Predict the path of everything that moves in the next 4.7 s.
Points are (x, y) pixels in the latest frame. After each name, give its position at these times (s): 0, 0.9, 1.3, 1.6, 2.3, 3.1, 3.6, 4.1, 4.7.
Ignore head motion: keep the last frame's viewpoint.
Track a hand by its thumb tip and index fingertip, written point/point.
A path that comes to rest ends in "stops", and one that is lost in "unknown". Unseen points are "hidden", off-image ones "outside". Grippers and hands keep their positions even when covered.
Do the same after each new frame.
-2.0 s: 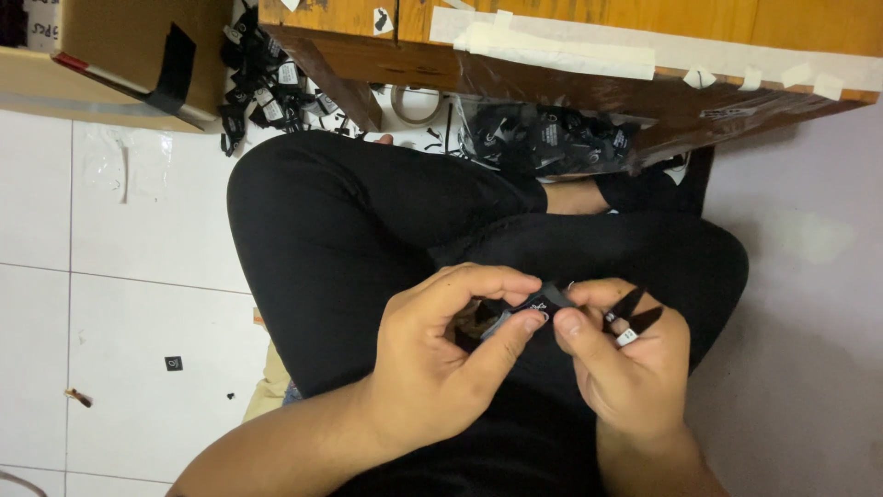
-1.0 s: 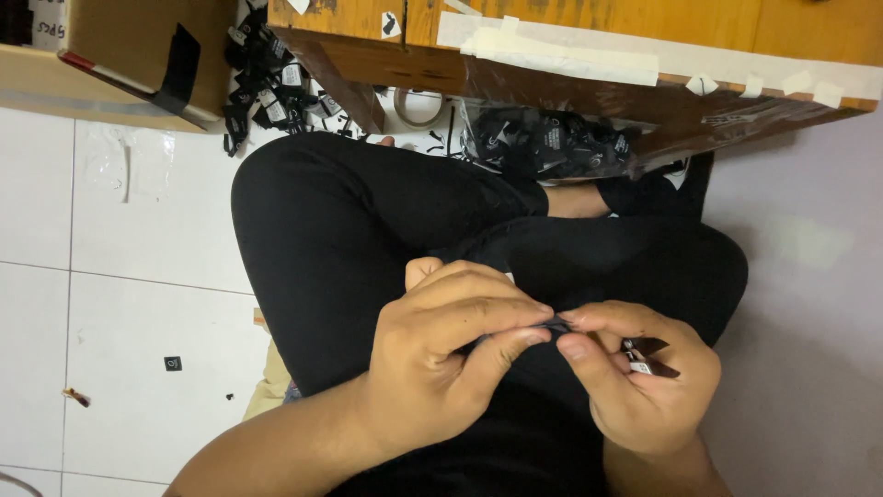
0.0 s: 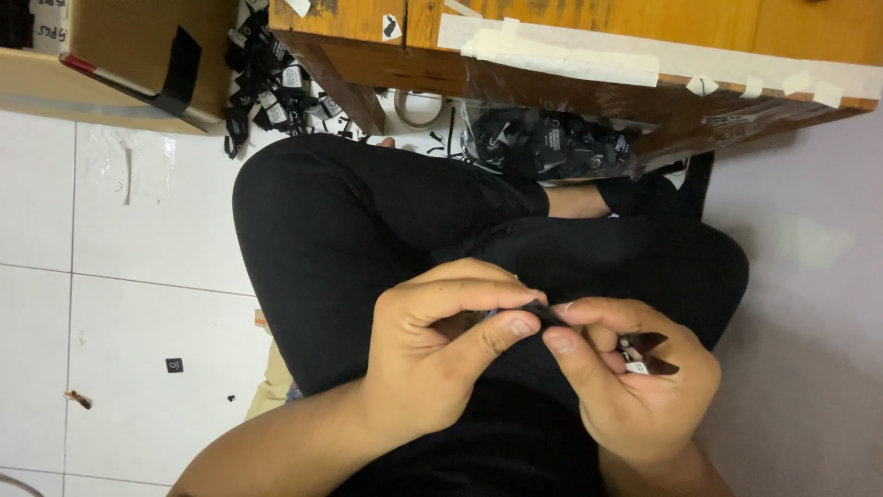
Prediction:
black thread snips: (633, 355) (631, 364) (629, 356) (628, 356) (632, 352) (630, 351) (590, 332) (572, 339) (568, 339)
bunch of black printed fabric labels: (533, 313) (525, 320) (524, 318) (518, 312) (529, 312) (520, 307) (496, 308) (487, 321) (484, 325)
left hand: (533, 322)/(537, 304) (525, 328)/(528, 302) (528, 322)/(531, 298) (526, 319)/(534, 296) (525, 316)/(534, 294) (530, 321)/(533, 302) (519, 310)/(523, 301) (517, 315)/(526, 311) (521, 322)/(529, 312)
right hand: (550, 326)/(567, 314) (546, 336)/(563, 327) (535, 346)/(558, 312) (541, 322)/(554, 317) (543, 322)/(560, 307) (549, 317)/(561, 311) (598, 338)/(547, 309) (554, 346)/(538, 322) (540, 345)/(528, 316)

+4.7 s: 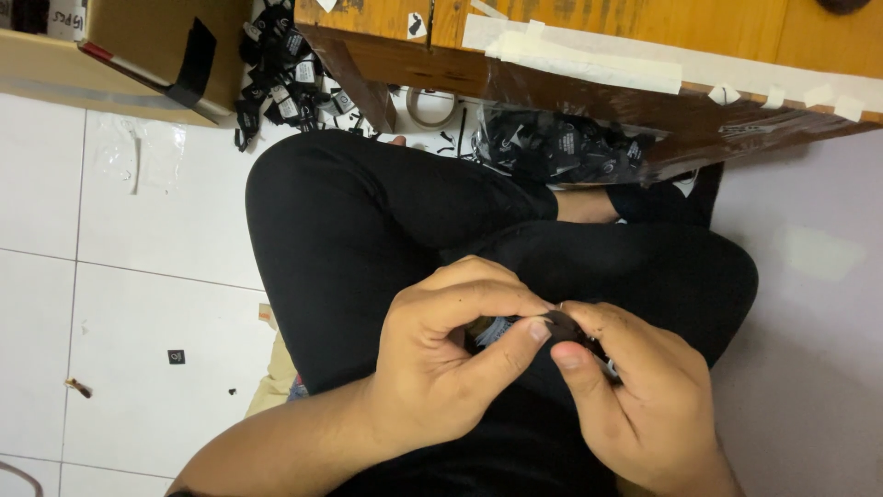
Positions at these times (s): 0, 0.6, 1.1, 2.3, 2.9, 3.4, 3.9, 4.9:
black thread snips: (588, 342) (589, 346) (592, 345) (585, 343) (583, 343) (587, 346) (599, 323) (623, 286)
bunch of black printed fabric labels: (508, 326) (507, 329) (506, 320) (503, 324) (501, 327) (502, 328) (536, 305) (540, 295)
left hand: (546, 324)/(554, 314) (548, 326)/(554, 319) (541, 317)/(549, 311) (539, 319)/(547, 318) (541, 322)/(548, 319) (542, 322)/(548, 324) (538, 307)/(543, 303) (517, 330)/(534, 252)
right hand: (561, 348)/(547, 319) (564, 348)/(549, 332) (568, 350)/(553, 324) (561, 346)/(545, 322) (555, 345)/(538, 327) (556, 345)/(544, 332) (587, 326)/(557, 315) (578, 285)/(569, 282)

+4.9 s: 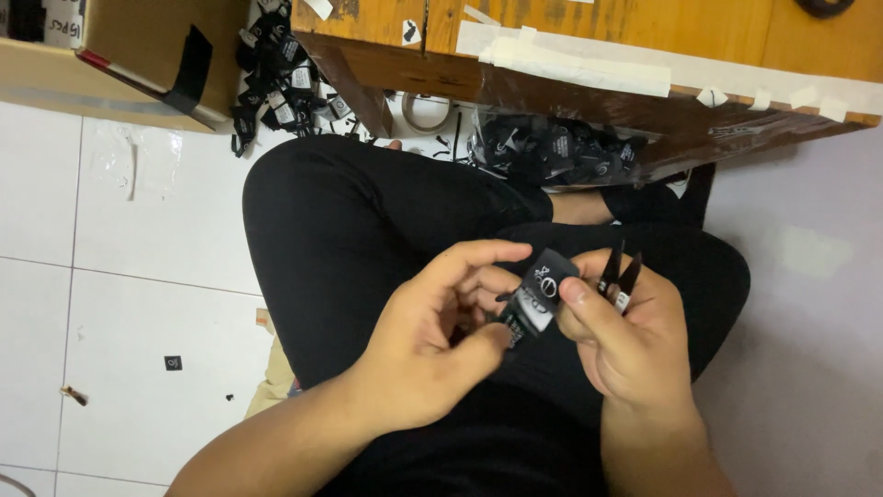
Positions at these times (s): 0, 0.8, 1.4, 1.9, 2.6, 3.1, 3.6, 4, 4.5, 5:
black thread snips: (617, 286) (581, 319) (602, 316) (610, 315) (601, 302) (628, 313) (611, 314) (593, 305) (616, 294) (582, 328)
bunch of black printed fabric labels: (535, 295) (511, 296) (527, 293) (542, 292) (531, 299) (532, 306) (523, 307) (522, 295) (519, 299) (509, 303)
left hand: (513, 331)/(528, 253) (520, 307)/(485, 232) (531, 309)/(528, 278) (537, 305)/(531, 283) (532, 299)/(520, 287) (531, 293)/(517, 295) (523, 302)/(518, 302) (521, 299)/(504, 251) (519, 305)/(511, 253) (521, 303)/(511, 254)
right hand: (572, 285)/(564, 283) (525, 323)/(538, 286) (545, 306)/(555, 298) (560, 307)/(552, 314) (560, 293)/(549, 289) (565, 295)/(578, 280) (544, 304)/(559, 272) (525, 316)/(535, 294) (564, 285)/(551, 286) (596, 317)/(542, 329)

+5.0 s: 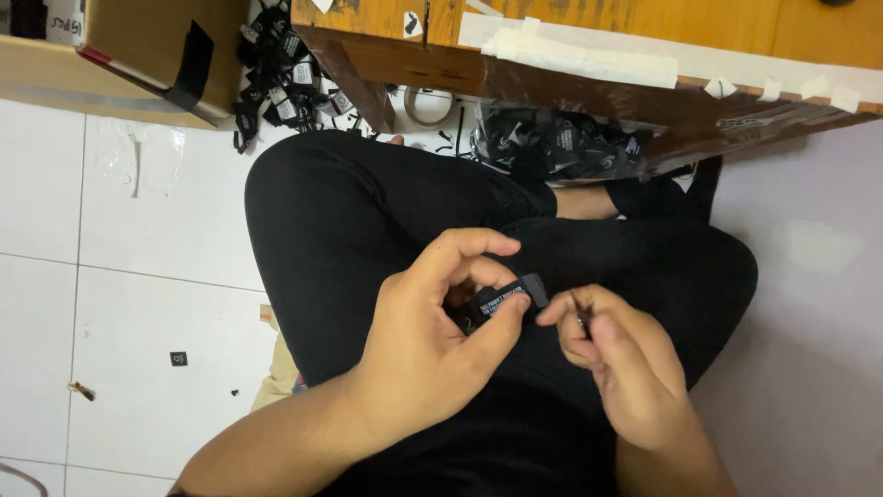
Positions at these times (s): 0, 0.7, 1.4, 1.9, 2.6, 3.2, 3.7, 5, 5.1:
black thread snips: (585, 323) (562, 329) (561, 329) (559, 330) (559, 327) stops
bunch of black printed fabric labels: (510, 298) (512, 312) (509, 313) (503, 311) (501, 312) (504, 318) (503, 318) stops
left hand: (523, 298)/(513, 248) (541, 316)/(529, 257) (541, 316)/(524, 255) (536, 309)/(518, 251) (538, 310)/(519, 251) (542, 319)/(520, 256) (536, 317)/(517, 258) stops
right hand: (600, 312)/(545, 324) (566, 334)/(539, 349) (560, 339)/(541, 351) (558, 339)/(536, 344) (555, 338)/(530, 337) stops

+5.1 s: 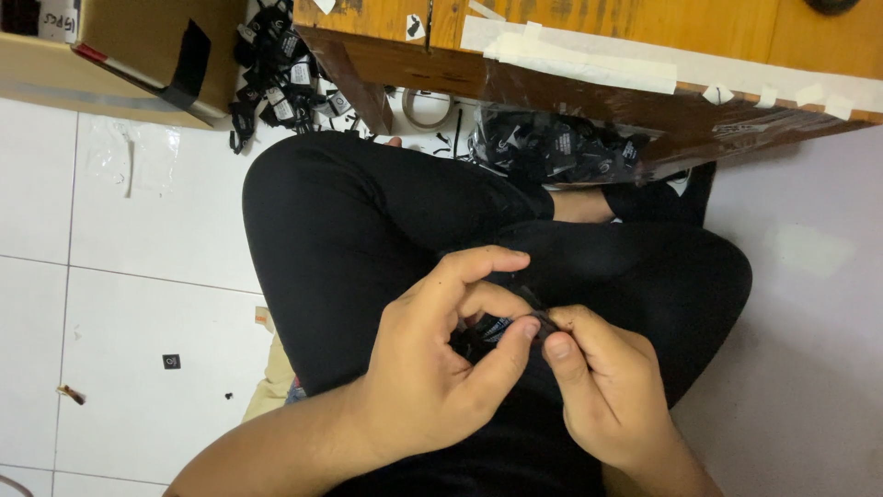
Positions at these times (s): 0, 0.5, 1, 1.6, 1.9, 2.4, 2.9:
black thread snips: (555, 329) (553, 327) (596, 307) (620, 229) (601, 232) (593, 264) (591, 295)
bunch of black printed fabric labels: (501, 324) (502, 326) (501, 320) (480, 263) (493, 263) (519, 259) (533, 282)
left hand: (534, 321)/(523, 262) (534, 322)/(524, 262) (527, 323)/(520, 255) (488, 288)/(471, 262) (470, 278)/(478, 260) (507, 276)/(518, 239) (524, 316)/(520, 236)
right hand: (555, 341)/(535, 337) (552, 342)/(534, 342) (608, 298)/(556, 309) (596, 223)/(596, 228) (579, 228)/(579, 228) (562, 260)/(564, 246) (517, 325)/(569, 266)

